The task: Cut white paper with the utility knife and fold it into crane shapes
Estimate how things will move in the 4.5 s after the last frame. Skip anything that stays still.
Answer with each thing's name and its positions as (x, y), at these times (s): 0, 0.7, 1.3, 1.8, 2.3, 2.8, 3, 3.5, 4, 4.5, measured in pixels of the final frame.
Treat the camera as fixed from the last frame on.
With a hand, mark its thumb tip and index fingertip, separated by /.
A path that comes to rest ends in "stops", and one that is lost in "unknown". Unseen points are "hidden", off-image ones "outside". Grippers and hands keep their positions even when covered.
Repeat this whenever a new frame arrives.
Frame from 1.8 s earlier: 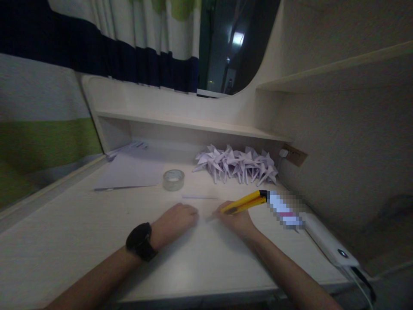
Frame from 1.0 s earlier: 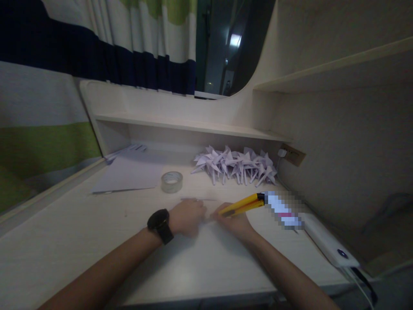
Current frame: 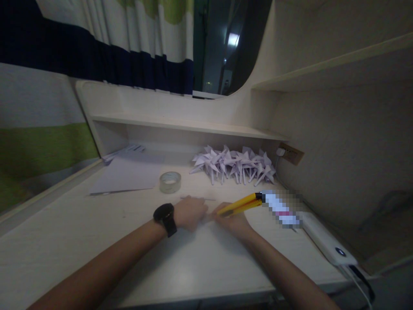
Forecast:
folded white paper sheet: (187, 234) (183, 233) (177, 231) (177, 239) (176, 250) (174, 246) (171, 246) (167, 247) (177, 227) (179, 225)
left hand: (196, 223)/(200, 218) (196, 226)/(200, 221) (195, 218)/(196, 222) (197, 235)/(192, 224) (195, 224)/(196, 220) (197, 237)/(194, 224) (195, 233)/(198, 219) (197, 236)/(193, 225) (195, 226)/(198, 222) (199, 220)/(196, 222)

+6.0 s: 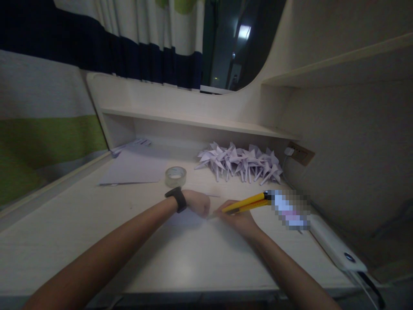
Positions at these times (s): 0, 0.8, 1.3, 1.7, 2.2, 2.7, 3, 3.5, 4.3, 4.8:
yellow utility knife: (247, 203) (247, 202) (259, 195) (257, 196) (230, 206) (227, 208) (227, 207) (228, 207) (229, 205) (243, 200)
folded white paper sheet: (183, 220) (185, 221) (184, 211) (191, 215) (189, 214) (187, 214) (186, 221) (184, 223) (183, 235) (180, 231)
left hand: (201, 216)/(201, 219) (202, 215)/(204, 220) (203, 193)/(205, 194) (193, 189)/(191, 183) (186, 188)/(183, 191) (190, 204)/(192, 203) (192, 214)/(195, 206) (186, 193)/(189, 205) (196, 230)/(200, 225) (190, 224)/(198, 222)
right hand: (217, 213)/(219, 212) (218, 213)/(220, 211) (235, 194)/(238, 192) (231, 197)/(234, 194) (217, 218)/(218, 214) (215, 225)/(216, 220) (215, 225)/(216, 219) (215, 225)/(215, 220) (217, 223)/(217, 218) (217, 213)/(220, 210)

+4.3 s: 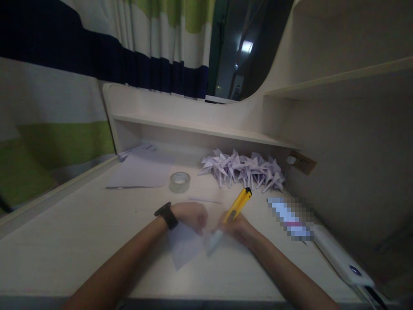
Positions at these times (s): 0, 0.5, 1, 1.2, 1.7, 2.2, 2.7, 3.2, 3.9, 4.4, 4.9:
yellow utility knife: (234, 212) (247, 207) (248, 207) (248, 208) (248, 208) (248, 208) (248, 209) (249, 209) (248, 212) stops
left hand: (200, 235)/(204, 230) (195, 229)/(202, 227) (195, 228)/(202, 227) (194, 228)/(202, 226) (194, 228)/(202, 227) (194, 228)/(202, 226) (194, 228)/(202, 226) (194, 228)/(203, 227) (202, 229)/(205, 227) stops
right hand: (222, 229)/(221, 224) (222, 219)/(224, 217) (222, 221)/(225, 218) (222, 221)/(225, 219) (222, 221)/(224, 219) (222, 221)/(225, 219) (221, 221)/(224, 219) (222, 222)/(224, 220) (221, 223)/(224, 222) stops

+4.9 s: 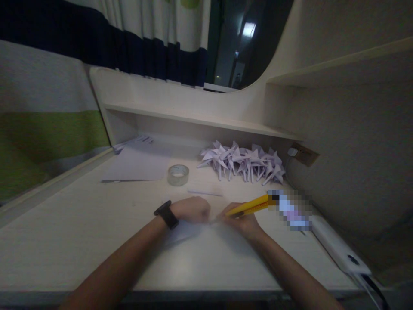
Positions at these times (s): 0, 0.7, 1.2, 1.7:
yellow utility knife: (250, 207) (249, 206) (250, 205) (261, 199)
folded white paper sheet: (185, 229) (184, 230) (184, 231) (192, 211)
left hand: (203, 221)/(204, 222) (204, 220)/(204, 221) (203, 220)/(203, 221) (200, 198)/(202, 188)
right hand: (220, 218)/(222, 217) (220, 219)/(222, 218) (222, 217)/(223, 215) (230, 199)/(233, 198)

